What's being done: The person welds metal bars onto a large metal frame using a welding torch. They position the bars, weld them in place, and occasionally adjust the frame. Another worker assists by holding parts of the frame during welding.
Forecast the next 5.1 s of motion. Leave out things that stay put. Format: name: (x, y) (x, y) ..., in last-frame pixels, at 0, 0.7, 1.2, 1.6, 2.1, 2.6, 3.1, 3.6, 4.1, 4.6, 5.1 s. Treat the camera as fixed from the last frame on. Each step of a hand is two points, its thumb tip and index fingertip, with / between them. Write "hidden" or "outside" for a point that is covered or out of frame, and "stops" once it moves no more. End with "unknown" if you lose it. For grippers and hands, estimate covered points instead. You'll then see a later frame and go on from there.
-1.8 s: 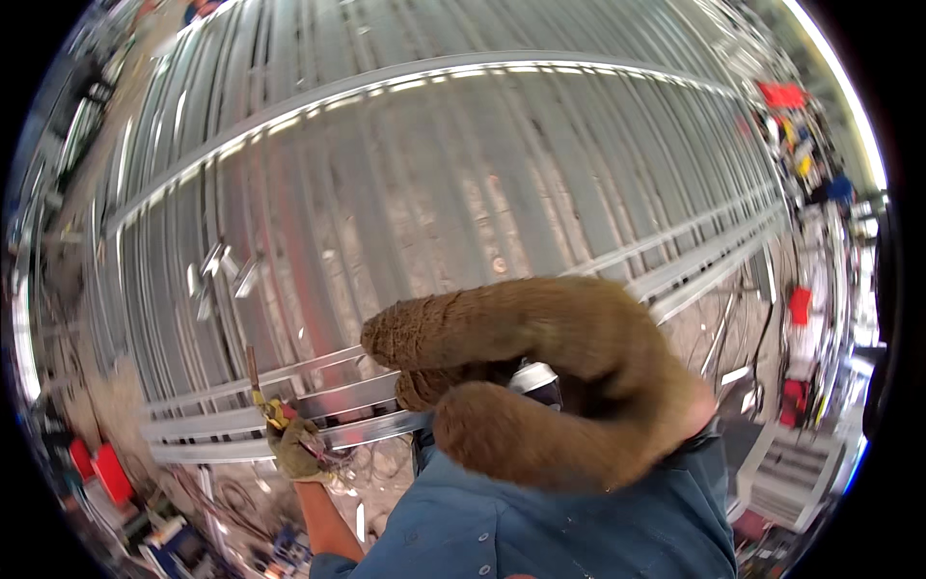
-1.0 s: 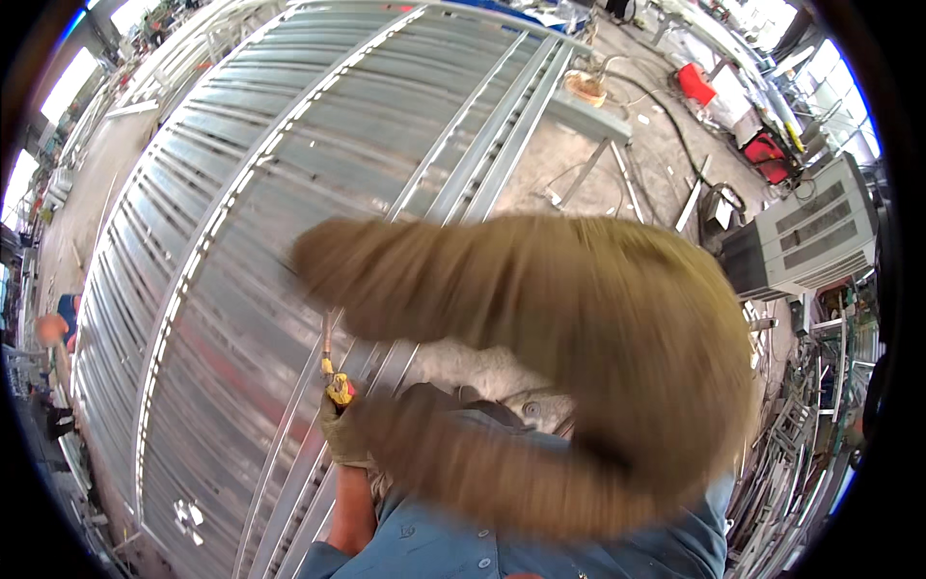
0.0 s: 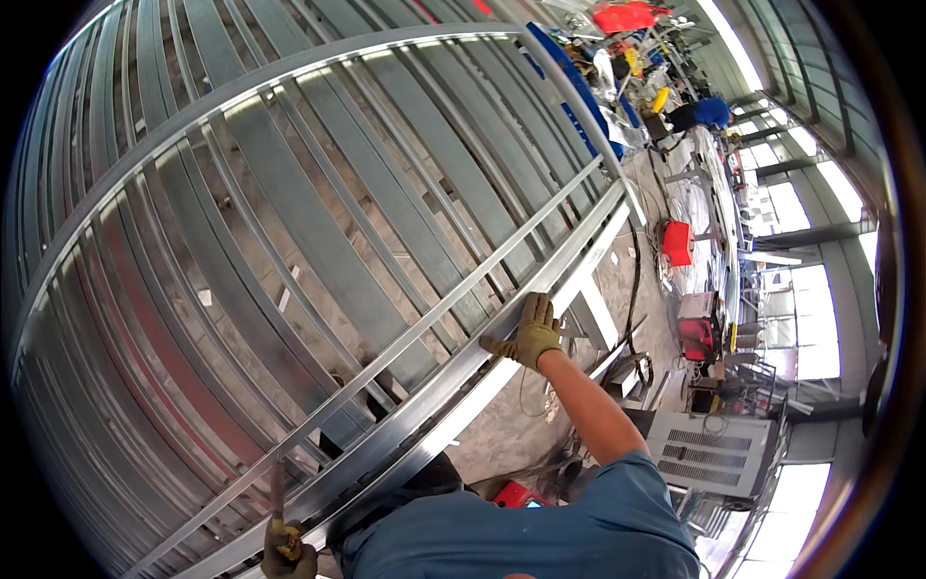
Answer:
welding torch with yellow-taped handle: (287, 538) (343, 340) (422, 315) (434, 318) (439, 333) (441, 334) (442, 337) (437, 327) (439, 332) (451, 336) (390, 368)
left hand: (291, 535)/(279, 516) (363, 380)/(340, 327) (421, 340)/(404, 299) (433, 339)/(419, 303) (438, 348)/(425, 322) (437, 352)/(435, 319) (434, 356)/(431, 321) (438, 343)/(427, 314) (439, 348)/(430, 318) (439, 359)/(441, 315) (403, 403)/(368, 345)
right hand: (481, 347)/(538, 296) (480, 367)/(534, 301) (482, 377)/(536, 308) (482, 377)/(535, 311) (481, 376)/(535, 308) (485, 364)/(532, 310) (487, 378)/(520, 324) (504, 348)/(532, 309) (488, 366)/(532, 308) (481, 365)/(506, 310) (471, 354)/(524, 296)

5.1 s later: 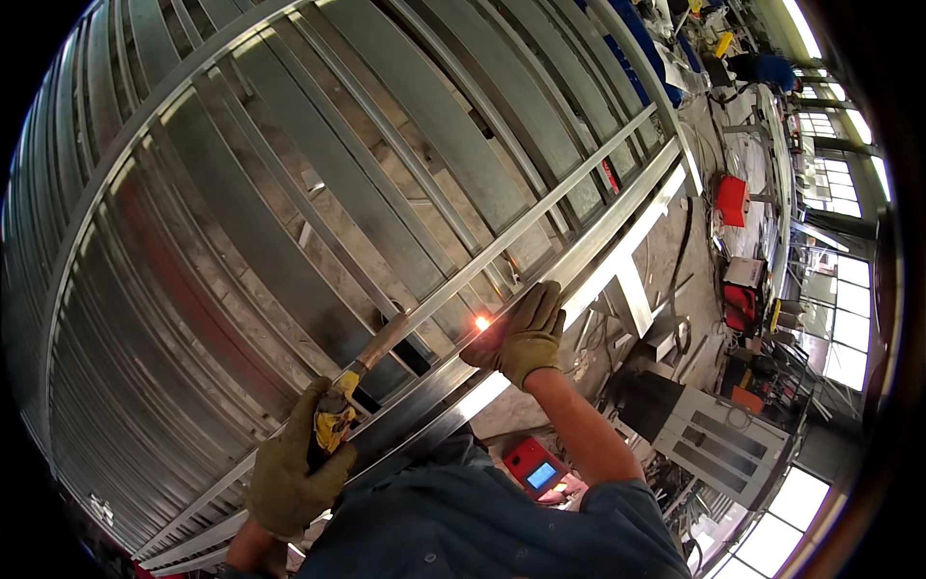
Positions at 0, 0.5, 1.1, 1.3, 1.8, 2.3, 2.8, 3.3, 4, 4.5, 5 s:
welding torch with yellow-taped handle: (337, 410) (291, 500) (337, 557) outside outside outside hidden hidden (136, 552) stops
left hand: (347, 451)/(315, 382) (317, 519)/(278, 483) (348, 560)/(310, 552) outside/(318, 578) outside outside unknown
right hand: (470, 347)/(539, 283) (402, 415)/(384, 397) (422, 401)/(386, 378) (422, 388)/(391, 364) (285, 498)/(260, 475) (221, 550)/(199, 538) (191, 567)/(181, 564) (178, 559)/(174, 557) (180, 562)/(172, 562) (182, 563)/(175, 564) (177, 557)/(172, 560)

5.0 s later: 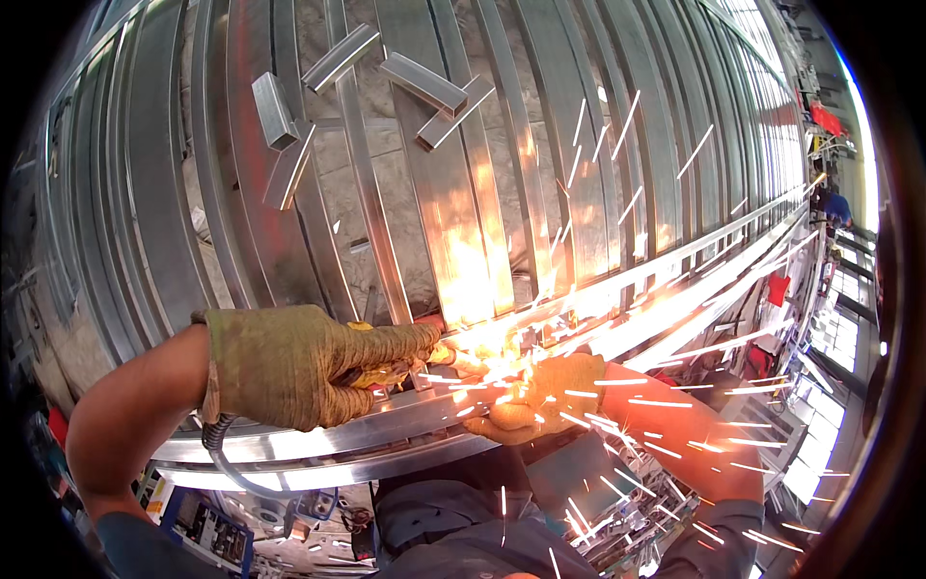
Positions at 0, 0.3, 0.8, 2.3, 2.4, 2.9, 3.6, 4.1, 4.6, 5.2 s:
welding torch with yellow-taped handle: (394, 369) (388, 368) (391, 372) (277, 401) (275, 427) (319, 429) (325, 421) (321, 421) (330, 424) (338, 416)
long thin square metal bar: (593, 291) (593, 291) (593, 291) (593, 291) (593, 291) (593, 291) (584, 296) (587, 312) (552, 322) (527, 324)
left hand: (378, 407)/(421, 328) (364, 410)/(420, 327) (350, 418)/(420, 331) (313, 447)/(268, 342) (317, 446)/(268, 394) (330, 440)/(279, 444) (332, 434)/(283, 440) (330, 436)/(281, 442) (335, 436)/(287, 439) (338, 428)/(293, 434)
right hand: (501, 393)/(469, 410) (501, 382)/(470, 396) (504, 402)/(481, 393) (509, 403)/(472, 419) (509, 402)/(473, 416) (507, 399)/(472, 411) (671, 265)/(670, 248) (671, 276)/(669, 261) (672, 277)/(671, 245) (668, 268)/(666, 235)

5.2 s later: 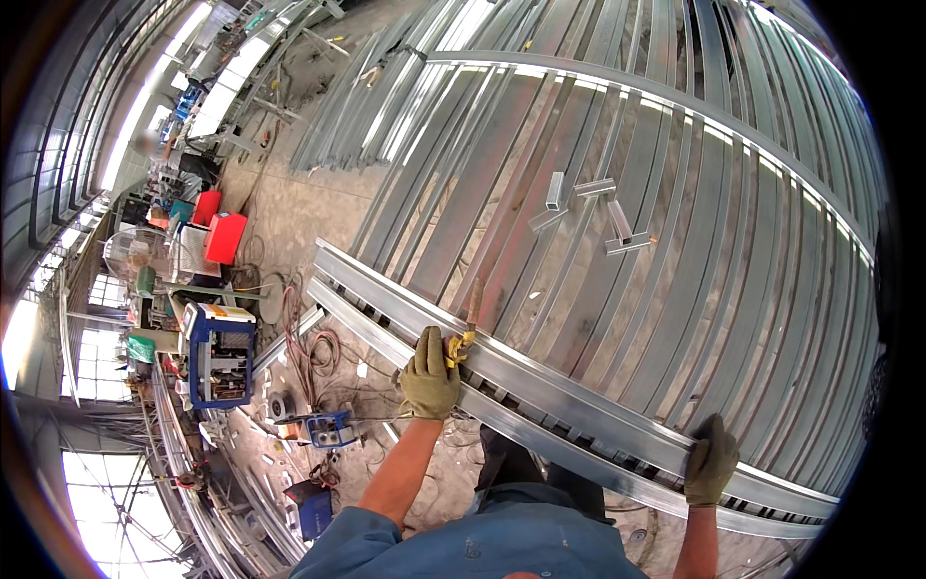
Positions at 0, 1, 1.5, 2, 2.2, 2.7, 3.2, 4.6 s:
welding torch with yellow-taped handle: (459, 347) (461, 333) (341, 385) (402, 364) (429, 347) (435, 351) hidden (244, 411)
long thin square metal bar: (593, 400) (607, 389) (590, 378) (562, 376) stops
short square metal tube: (619, 220) (619, 220) (619, 220) (619, 220) (619, 220) (619, 220) hidden (445, 301)
bunch of short metal tubes: (577, 190) (577, 190) (577, 190) (577, 190) (577, 190) (577, 190) (588, 202) (467, 299)
left hand: (449, 356)/(432, 328) (456, 344)/(435, 311) (354, 387)/(348, 383) (410, 349)/(416, 353) (428, 333)/(431, 337) (429, 331)/(435, 334) (421, 347)/(430, 341) (261, 415)/(262, 419)
right hand: (706, 442)/(720, 417) (683, 439)/(705, 403) (685, 431)/(695, 416) (623, 441)/(654, 415) (580, 429)/(623, 403) (542, 309)/(579, 274) (545, 197)/(574, 178) (448, 306)/(457, 297)

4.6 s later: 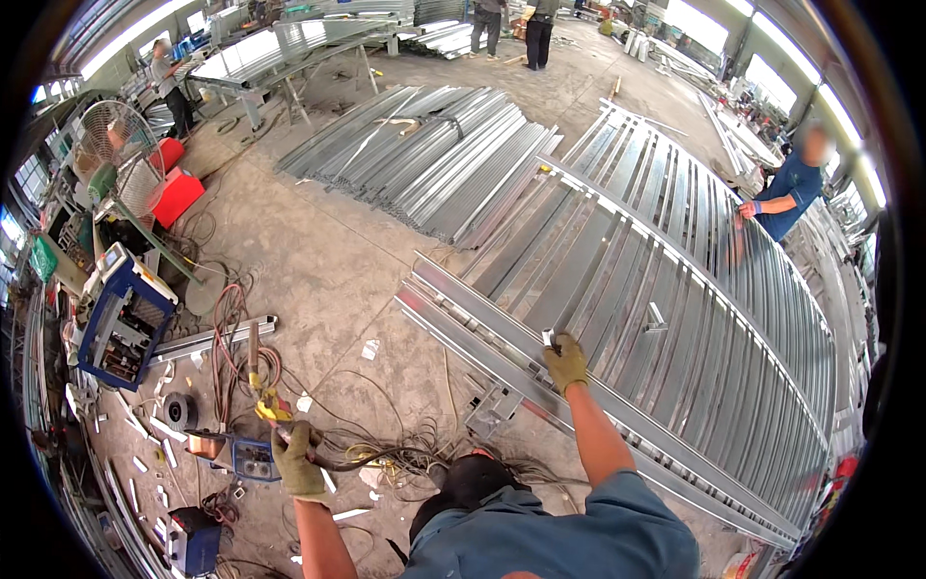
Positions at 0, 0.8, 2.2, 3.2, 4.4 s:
welding torch with yellow-taped handle: (272, 411) (516, 446) (751, 515) hidden hidden
short square metal tube: (550, 340) (619, 463) (723, 536) hidden hidden
bunch of short metal tubes: (554, 345) (627, 471) hidden (788, 516) (791, 495)
left hand: (303, 423)/(302, 428) (523, 475)/(515, 466) (666, 321)/(651, 296) (786, 522)/(788, 516) (793, 497)/(794, 487)
right hand: (551, 344)/(556, 340) (623, 476)/(616, 458) (737, 526)/(727, 516) unknown

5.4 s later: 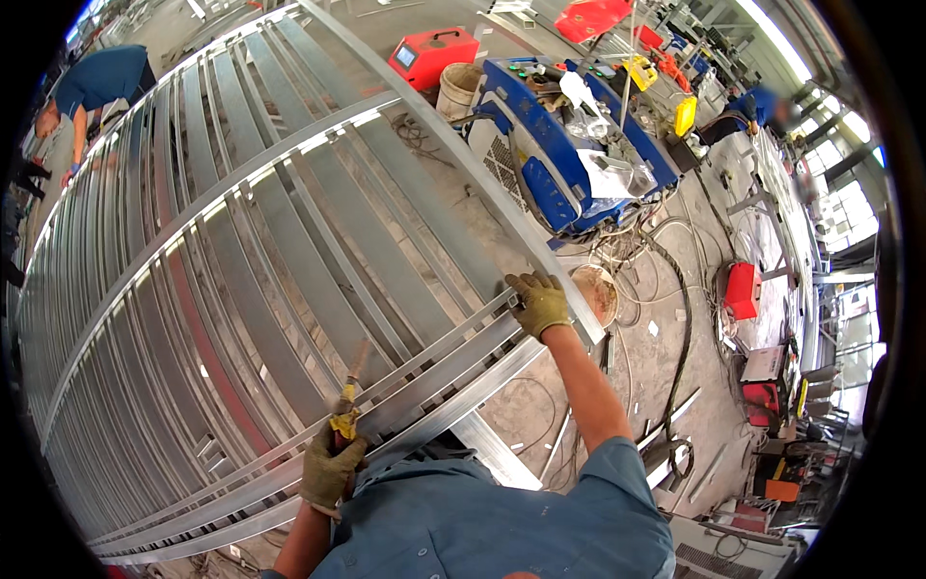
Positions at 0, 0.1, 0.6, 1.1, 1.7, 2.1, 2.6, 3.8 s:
welding torch with yellow-taped handle: (344, 417) (347, 419) (361, 421) (374, 417) (392, 417) (392, 412) (364, 404) (374, 412)
long thin square metal bar: (311, 431) (309, 432) (304, 395) (318, 395) stops
short square metal tube: (515, 298) (514, 296) (498, 272) (508, 310) (613, 411) (627, 449) (660, 413) (473, 301)
left hand: (361, 440)/(353, 423) (365, 439)/(356, 419) (375, 435)/(367, 418) (386, 434)/(377, 415) (405, 436)/(399, 416) (407, 426)/(398, 407) (382, 413)/(371, 405) (392, 418)/(361, 407)
right hand: (509, 303)/(508, 278) (509, 306)/(508, 284) (490, 276)/(492, 252) (496, 312)/(503, 293) (617, 404)/(616, 402) (624, 450)/(628, 442) (657, 417)/(658, 405) (489, 320)/(474, 309)

